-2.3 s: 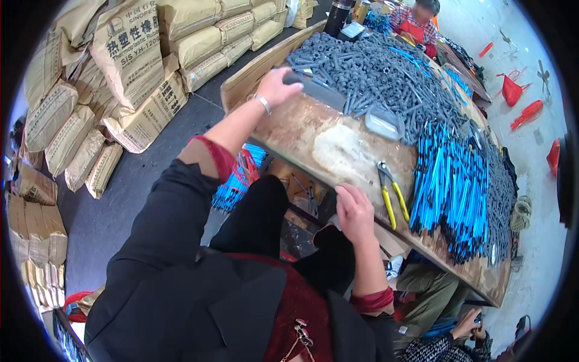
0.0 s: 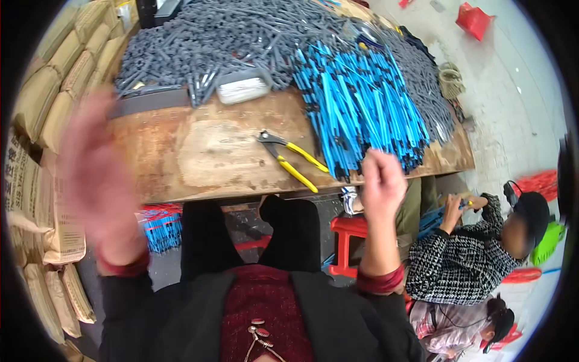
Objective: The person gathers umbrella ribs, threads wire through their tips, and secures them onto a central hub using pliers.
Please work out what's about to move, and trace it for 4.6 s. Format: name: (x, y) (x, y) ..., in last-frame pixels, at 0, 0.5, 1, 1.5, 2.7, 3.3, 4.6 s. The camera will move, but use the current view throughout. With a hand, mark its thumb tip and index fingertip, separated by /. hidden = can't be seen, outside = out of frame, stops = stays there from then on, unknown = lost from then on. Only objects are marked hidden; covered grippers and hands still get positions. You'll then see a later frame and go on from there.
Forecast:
bundle of blue umbrella ribs: hidden hidden hidden outside (225, 181) (240, 190) (234, 189)
left hand: (163, 199)/(137, 117) (225, 164)/(219, 145) (223, 171)/(217, 156) (214, 163)/(209, 149) (215, 160)/(219, 145) (225, 172)/(230, 168) (216, 157)/(224, 155)
right hand: (362, 157)/(364, 148) (318, 79)/(334, 78) (334, 74)/(338, 78) (351, 20)/(343, 26) (248, 177)/(249, 173) (319, 96)/(331, 96) (363, 83)/(374, 84)

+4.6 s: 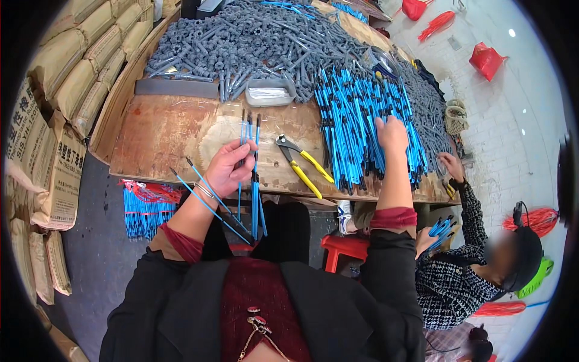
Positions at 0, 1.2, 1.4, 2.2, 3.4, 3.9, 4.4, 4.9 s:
bundle of blue umbrella ribs: (253, 181) (257, 173) (256, 173) (260, 170) (240, 179) stops
left hand: (244, 149)/(252, 149) (244, 136)/(252, 133) (241, 140)/(248, 135) (251, 137)/(260, 131) (236, 173)/(244, 165) (234, 156)/(243, 148) (239, 152)/(250, 144) (232, 156)/(243, 149)
right hand: (383, 116)/(392, 118) (281, 166)/(282, 166) (293, 155)/(299, 144) (367, 114)/(364, 113) (357, 96)/(364, 101) (370, 84)/(378, 81) (363, 112)/(370, 107) (368, 202)/(372, 200)

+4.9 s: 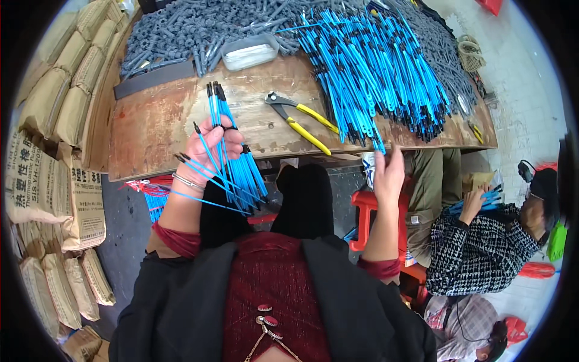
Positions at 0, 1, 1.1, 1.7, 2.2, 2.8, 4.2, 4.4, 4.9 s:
bundle of blue umbrella ribs: (232, 152) (224, 158) (220, 158) (181, 182) (188, 164) (206, 161) (207, 153) (207, 151) (306, 109)
left hand: (215, 131)/(226, 120) (202, 137)/(210, 125) (198, 141)/(206, 129) (184, 185)/(189, 173) (172, 149)/(176, 130) (188, 140)/(198, 128) (191, 140)/(196, 128) (198, 135)/(203, 123) (318, 53)/(319, 52)
right hand: (386, 151)/(391, 148) (313, 150)/(312, 135) (300, 149)/(297, 134) (222, 101)/(228, 90) (210, 161)/(212, 157) (233, 153)/(233, 142) outside outside outside/(403, 10)

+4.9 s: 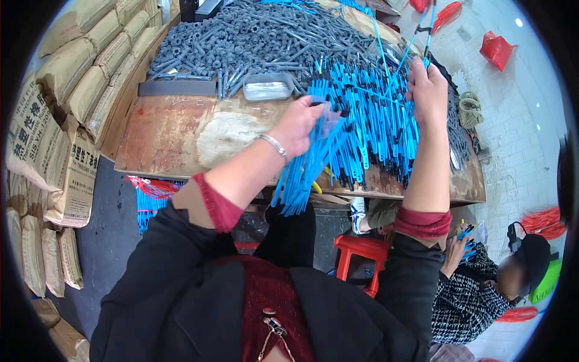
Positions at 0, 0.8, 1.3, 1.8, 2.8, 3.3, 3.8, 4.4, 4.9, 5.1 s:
bundle of blue umbrella ribs: (309, 149) (325, 138) (290, 144) (231, 234) (214, 191) (201, 184) (206, 184) (224, 194) (238, 205) (231, 220)
left hand: (330, 102)/(331, 102) (346, 94)/(344, 92) (300, 104)/(309, 101) (248, 230)/(255, 218) (218, 180)/(224, 175) (200, 167)/(205, 159) (201, 166)/(209, 157) (233, 171)/(236, 165) (244, 192)/(249, 183) (248, 196)/(254, 188)
right hand: (412, 58)/(410, 73) (499, 135)/(483, 134) (333, 154)/(329, 163) (290, 214)/(287, 204) (280, 127)/(289, 127) (259, 145)/(269, 140) (243, 170)/(246, 165) (255, 190)/(257, 183) (253, 252)/(240, 204) (254, 311)/(204, 269)

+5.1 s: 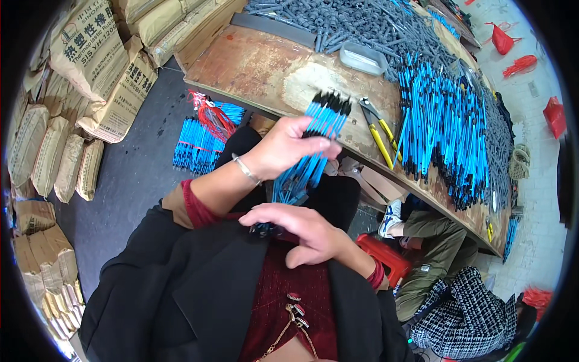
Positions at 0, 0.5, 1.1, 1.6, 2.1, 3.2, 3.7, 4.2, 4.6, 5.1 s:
bundle of blue umbrella ribs: (308, 156) (314, 137) (310, 146) (292, 158) (306, 130) (309, 134) (307, 132) (311, 126) stops
thin metal wire: hidden hidden hidden hidden hidden hidden hidden (369, 56) (345, 98) (346, 97)
left hand: (326, 142)/(334, 137) (330, 132)/(339, 125) (327, 144)/(336, 140) (315, 153)/(323, 150) (317, 128)/(325, 126) (319, 131)/(326, 126) (318, 130)/(325, 127) (321, 122)/(328, 119) stops
right hand: (304, 260)/(259, 198) (353, 122)/(356, 108) (333, 121)/(338, 106) (310, 136)/(305, 110) (366, 62)/(364, 58) (300, 184)/(266, 150) (361, 59)/(361, 58) (371, 53)/(371, 53) (352, 109)/(351, 100) (358, 108)/(354, 98)

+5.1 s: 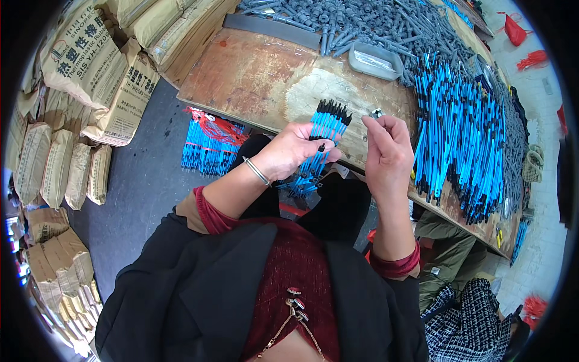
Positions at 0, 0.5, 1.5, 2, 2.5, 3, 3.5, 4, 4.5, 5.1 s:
thin metal wire: (358, 118) (355, 118) (353, 111) (354, 111) (355, 111) (351, 113) (350, 112) (348, 112) stops
right hand: (372, 130)/(368, 119) (374, 135)/(365, 121) (370, 126)/(361, 112) (372, 129)/(363, 114) (372, 130)/(364, 115) (368, 131)/(361, 115) (369, 127)/(361, 112) (365, 129)/(357, 114) (360, 124)/(353, 113) (365, 125)/(355, 110)

